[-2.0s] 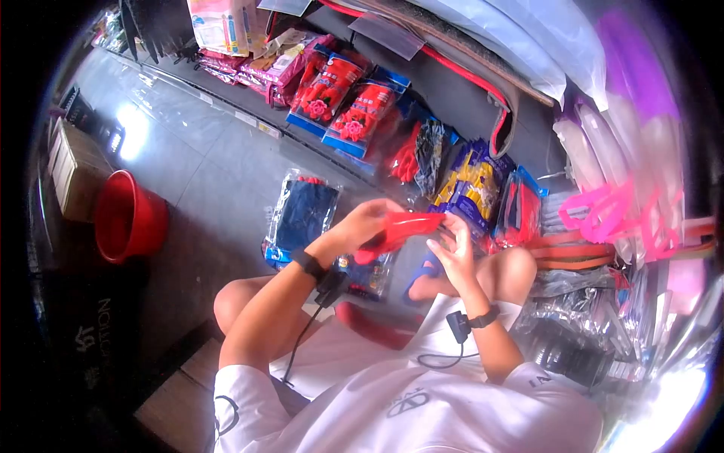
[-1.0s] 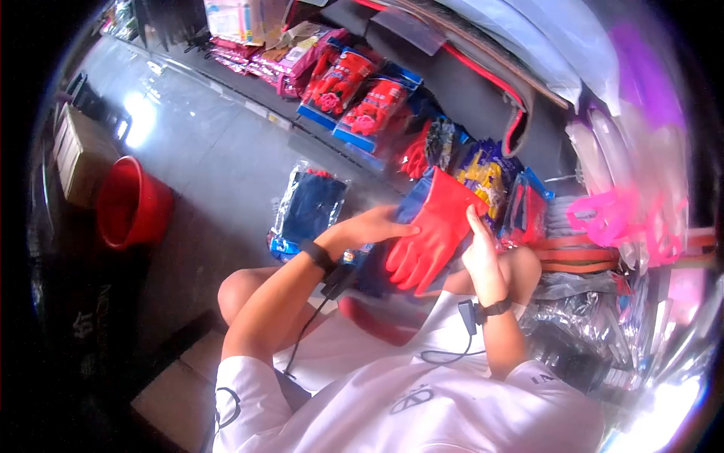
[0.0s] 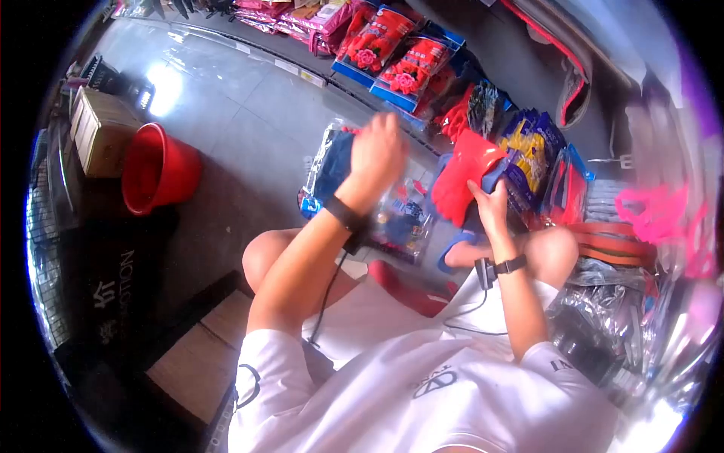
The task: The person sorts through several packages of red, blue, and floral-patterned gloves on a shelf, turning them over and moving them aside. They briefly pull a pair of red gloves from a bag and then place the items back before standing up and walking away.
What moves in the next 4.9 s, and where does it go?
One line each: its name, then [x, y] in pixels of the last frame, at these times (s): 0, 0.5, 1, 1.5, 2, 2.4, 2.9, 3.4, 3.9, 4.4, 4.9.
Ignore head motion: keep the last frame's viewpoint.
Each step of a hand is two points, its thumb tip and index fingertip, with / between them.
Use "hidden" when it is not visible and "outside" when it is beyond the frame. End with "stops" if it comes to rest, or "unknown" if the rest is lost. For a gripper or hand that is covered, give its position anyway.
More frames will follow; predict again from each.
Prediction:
red rubber gloves with dark blue sleeves: [466, 176] [445, 189] [406, 218] [397, 214] stops
long clear plastic price-label strip: [421, 143] [421, 143] [421, 143] [421, 143] [421, 143] [421, 143] [421, 143] [421, 143] [412, 141] [411, 141] [406, 139]
left hand: [407, 141]/[392, 122] [394, 138]/[380, 130] [424, 258]/[424, 249] [428, 246]/[426, 236] [445, 250]/[447, 229] [451, 249]/[450, 231] [462, 248]/[461, 228] [460, 243]/[459, 226] unknown
right hand: [470, 182]/[484, 172] [447, 190]/[459, 183] [410, 212]/[414, 209] [407, 214]/[411, 214] [411, 215]/[415, 215] [416, 216]/[421, 214] [434, 216]/[442, 210] [440, 197]/[442, 184] [441, 196]/[445, 183] [437, 196]/[439, 184] [441, 196]/[446, 184]

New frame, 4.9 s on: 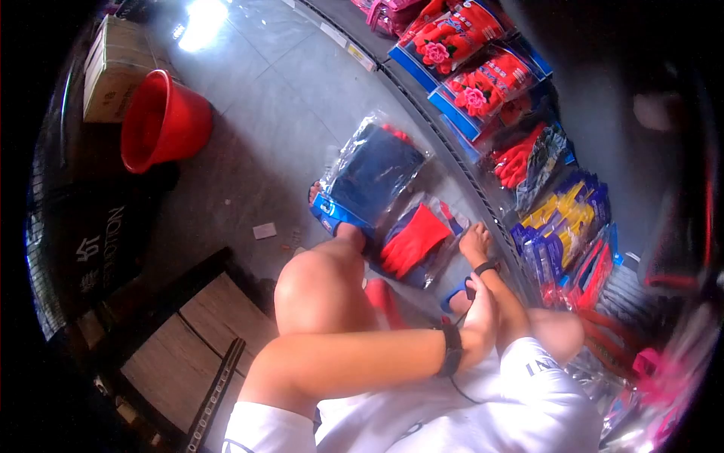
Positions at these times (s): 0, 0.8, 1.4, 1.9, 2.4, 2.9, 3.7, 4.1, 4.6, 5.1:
long clear plastic price-label strip: [462, 196] [462, 192] [460, 188] [466, 197] [435, 204] [408, 211] [425, 207] [450, 203] [456, 195] [470, 204]
left hand: [473, 324]/[480, 301] [472, 325]/[477, 302] [463, 330]/[474, 301] [466, 326]/[475, 304] [477, 316]/[480, 297] [478, 316]/[483, 297] [461, 315]/[470, 300] [452, 327]/[465, 303] [465, 323]/[479, 298] [467, 324]/[478, 303]
right hand: [468, 236]/[478, 224] [475, 227]/[480, 218] [478, 228]/[479, 222] [487, 244]/[487, 237] [481, 266]/[481, 260] [479, 264]/[460, 261] [487, 259]/[476, 262] [481, 242]/[481, 239] [492, 251]/[496, 242] [498, 270]/[503, 263]

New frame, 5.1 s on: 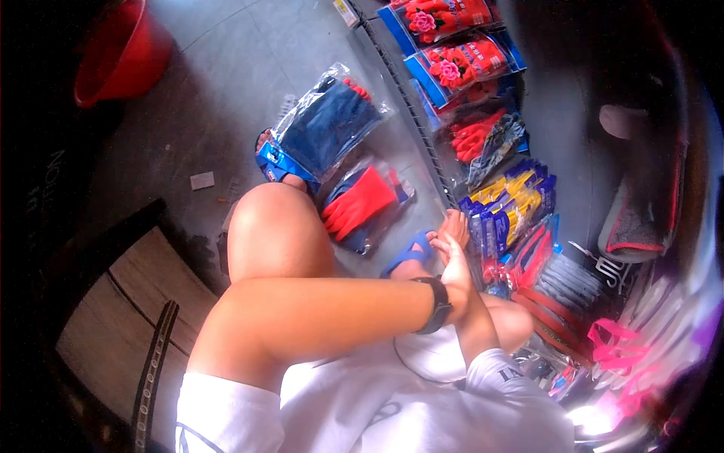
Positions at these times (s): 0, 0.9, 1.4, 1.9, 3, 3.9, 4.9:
long clear plastic price-label strip: [428, 170] [427, 162] [421, 159] [428, 158] [436, 155] [427, 155] [442, 184]
left hand: [422, 287]/[432, 267] [429, 282]/[436, 263] [428, 284]/[433, 264] [431, 278]/[434, 259] [434, 273]/[435, 255] [437, 255]/[447, 244] [428, 187]/[439, 167]
right hand: [447, 240]/[452, 234] [458, 206]/[462, 206] [451, 206]/[456, 208] [460, 230]/[463, 232] [462, 227]/[465, 226] [458, 226]/[461, 221] [462, 246]/[468, 239]

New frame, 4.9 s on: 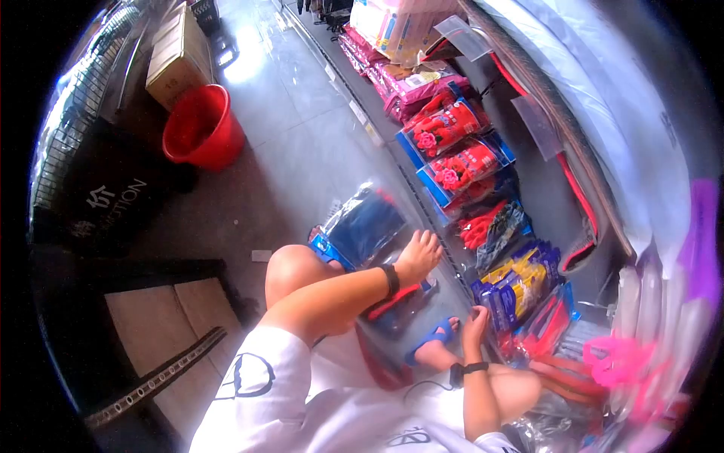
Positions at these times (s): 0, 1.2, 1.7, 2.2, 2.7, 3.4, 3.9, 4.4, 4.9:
long clear plastic price-label strip: [450, 266] [450, 262] [452, 262] [454, 269] [453, 282] stops
left hand: [431, 262]/[437, 246] [439, 248]/[439, 245] [436, 249]/[433, 249] [437, 252]/[437, 254] [436, 253]/[439, 252] [425, 251]/[436, 248] [441, 252]/[446, 249] stops
right hand: [470, 316]/[475, 310] [473, 305]/[476, 303] [473, 304]/[475, 302] [475, 315]/[478, 309] [481, 347]/[482, 344] [489, 342]/[490, 339] [489, 341]/[493, 338] [483, 343]/[487, 342] [485, 339]/[488, 340]

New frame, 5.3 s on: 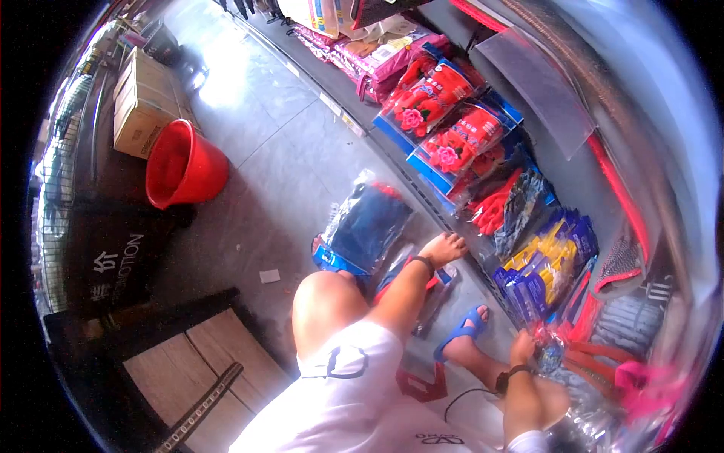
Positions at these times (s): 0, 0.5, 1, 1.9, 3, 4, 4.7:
long clear plastic price-label strip: [477, 270] [480, 271] [474, 261] [458, 267] [452, 268] [455, 264] [445, 258]
left hand: [454, 253]/[460, 247] [459, 252]/[465, 249] [464, 245]/[466, 228] [426, 205]/[427, 212] [437, 226]/[427, 229] [438, 234]/[440, 234] [427, 210]/[429, 207]
right hand: [519, 335]/[522, 336] [524, 335]/[525, 337] [524, 335]/[526, 335] [512, 337]/[514, 334] [484, 331]/[497, 318] [462, 321]/[476, 310] [472, 319]/[476, 313]

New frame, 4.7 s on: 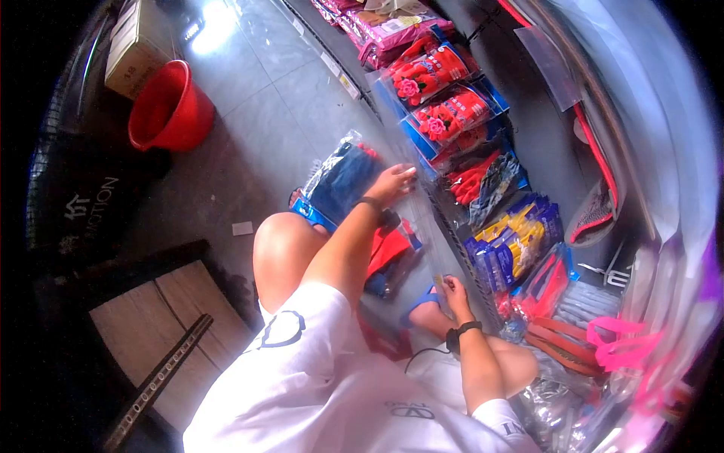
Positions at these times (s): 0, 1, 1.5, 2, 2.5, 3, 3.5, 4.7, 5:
long clear plastic price-label strip: [423, 220] [421, 218] [417, 216] [419, 218] [430, 225] [436, 227] [444, 223] stops
left hand: [414, 170]/[415, 169] [397, 163]/[400, 166] [396, 164]/[393, 170] [387, 173]/[370, 172] [417, 226]/[416, 215] [418, 212]/[422, 211] [428, 204]/[430, 203] [426, 200]/[430, 196] [427, 201]/[431, 197]
right hand: [442, 284]/[445, 279] [444, 282]/[450, 279] [448, 281]/[451, 279] [444, 284]/[452, 281] [448, 280]/[458, 277] [450, 282]/[459, 278] [459, 278]/[468, 271] [468, 275]/[472, 270] [471, 270]/[472, 267]

